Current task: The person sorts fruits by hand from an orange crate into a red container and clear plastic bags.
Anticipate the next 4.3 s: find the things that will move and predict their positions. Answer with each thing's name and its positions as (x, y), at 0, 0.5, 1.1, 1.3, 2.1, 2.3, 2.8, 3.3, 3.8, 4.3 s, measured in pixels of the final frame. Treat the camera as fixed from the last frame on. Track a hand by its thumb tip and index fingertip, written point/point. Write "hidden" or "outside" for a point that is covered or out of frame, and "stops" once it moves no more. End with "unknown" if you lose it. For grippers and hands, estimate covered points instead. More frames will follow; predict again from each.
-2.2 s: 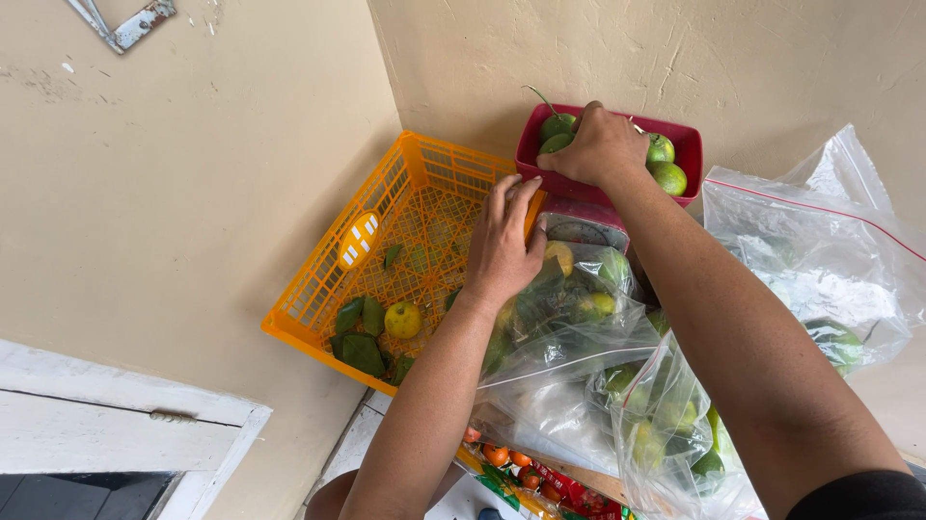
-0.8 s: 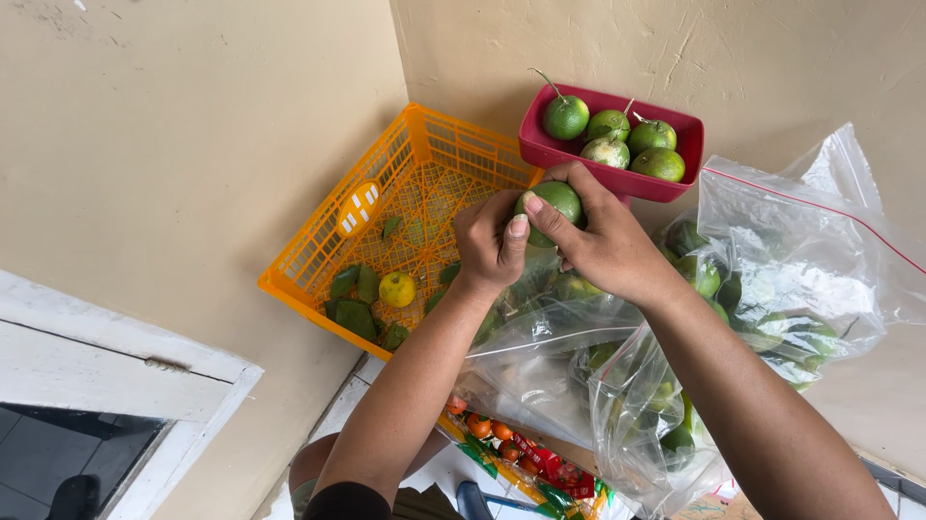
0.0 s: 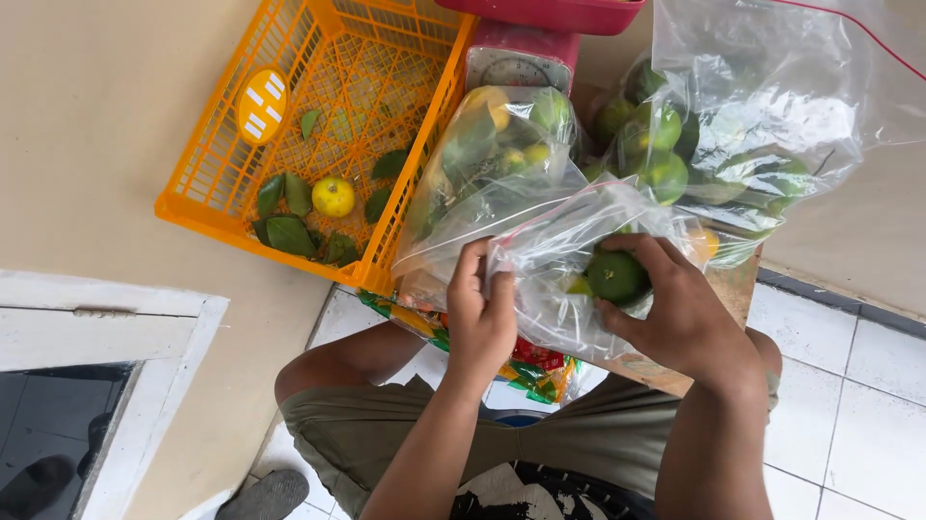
dark green citrus fruit: (618, 274) (590, 274) (573, 274) (575, 272) hidden hidden hidden hidden hidden hidden
left hand: (507, 270)/(511, 253) (559, 301)/(533, 236) (535, 277)/(526, 232) (542, 277)/(530, 230) (513, 290)/(502, 252) (512, 273)/(506, 230) (546, 15)/outside outside outside outside
right hand: (604, 308)/(604, 248) (584, 300)/(595, 262) (574, 288)/(576, 265) (577, 286)/(581, 261) (585, 278)/(591, 265) (590, 266)/(594, 255) (577, 9)/outside outside outside outside

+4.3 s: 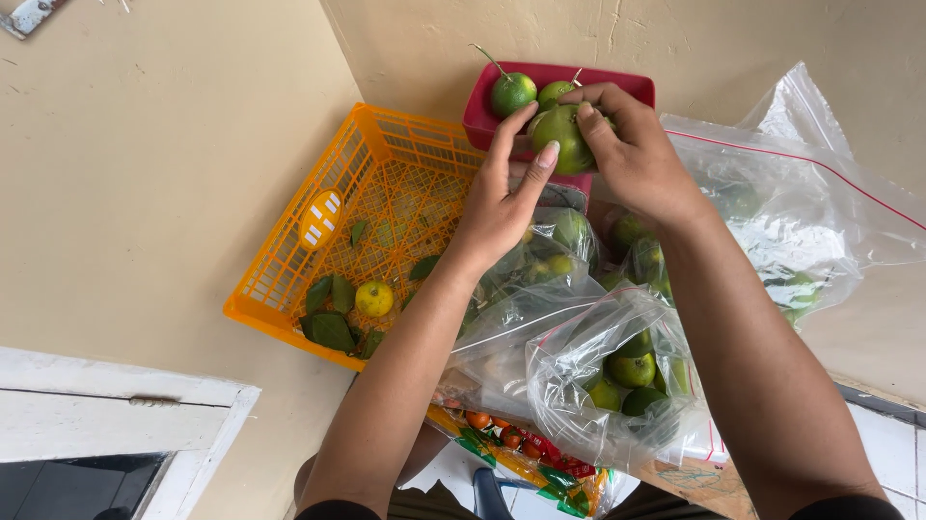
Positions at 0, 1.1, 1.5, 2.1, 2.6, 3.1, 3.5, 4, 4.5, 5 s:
yellow-green citrus fruit: (564, 139) (503, 209) (507, 220) (512, 254) (655, 332) (601, 351) (592, 358) (585, 354) (584, 357) hidden
clear zip bag of green citrus: (619, 376) (619, 376) (619, 376) (619, 376) (619, 376) (613, 360) (609, 360) (601, 364) stops
left hand: (557, 151)/(538, 103) (478, 215)/(486, 163) (478, 229)/(486, 178) (512, 280)/(490, 217) (566, 364)/(533, 297) (536, 357)/(553, 355) (547, 347)/(561, 356) (543, 355)/(535, 326) (535, 361)/(513, 320) (529, 349)/(527, 320)
right hand: (593, 108)/(567, 98) (505, 212)/(493, 169) (505, 224)/(497, 179) (519, 295)/(528, 211) (671, 345)/(668, 282) (598, 377)/(627, 333) (582, 361)/(587, 347) (575, 373)/(576, 355) (579, 375)/(573, 358) (578, 383)/(562, 356)

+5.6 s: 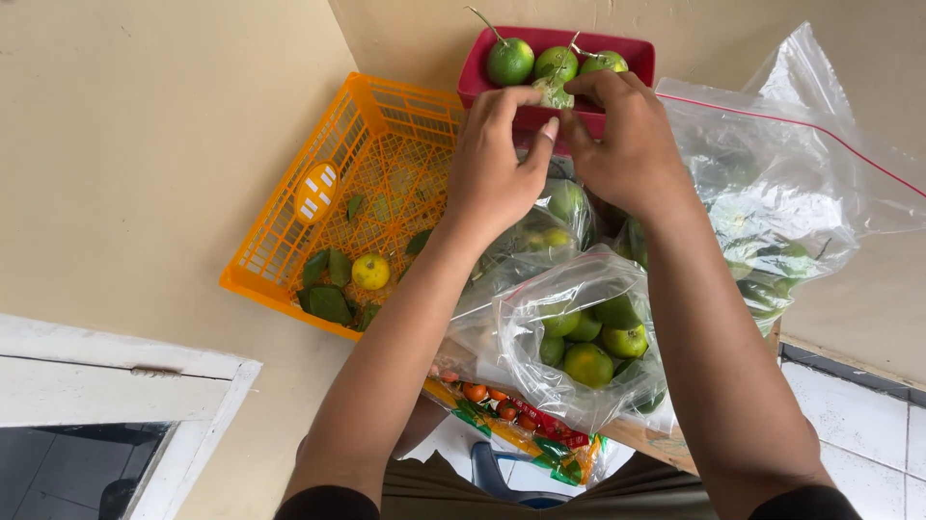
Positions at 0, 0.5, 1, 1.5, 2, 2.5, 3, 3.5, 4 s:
pale mottled citrus fruit with leaf: (551, 95) (555, 89) (548, 87) (518, 65) (453, 187) (453, 326) (454, 335) (430, 310) (484, 85)
green citrus fruit with bent stem: (603, 69) (590, 69) (581, 85) (585, 76) (609, 132) (539, 334) (543, 344) (583, 326) (583, 330)
left hand: (551, 126)/(541, 99) (563, 99)/(538, 97) (554, 104)/(531, 98) (549, 86)/(503, 43) (478, 186)/(454, 149) (449, 331)/(446, 291) (453, 327)/(453, 292) (443, 318)/(416, 279) (514, 98)/(471, 58)
right hand: (569, 117)/(569, 89) (577, 93)/(601, 76) (580, 108)/(599, 80) (567, 111)/(597, 56) (566, 176)/(621, 94) (508, 338)/(513, 303) (513, 337)/(521, 309) (557, 324)/(585, 284) (548, 328)/(570, 301)

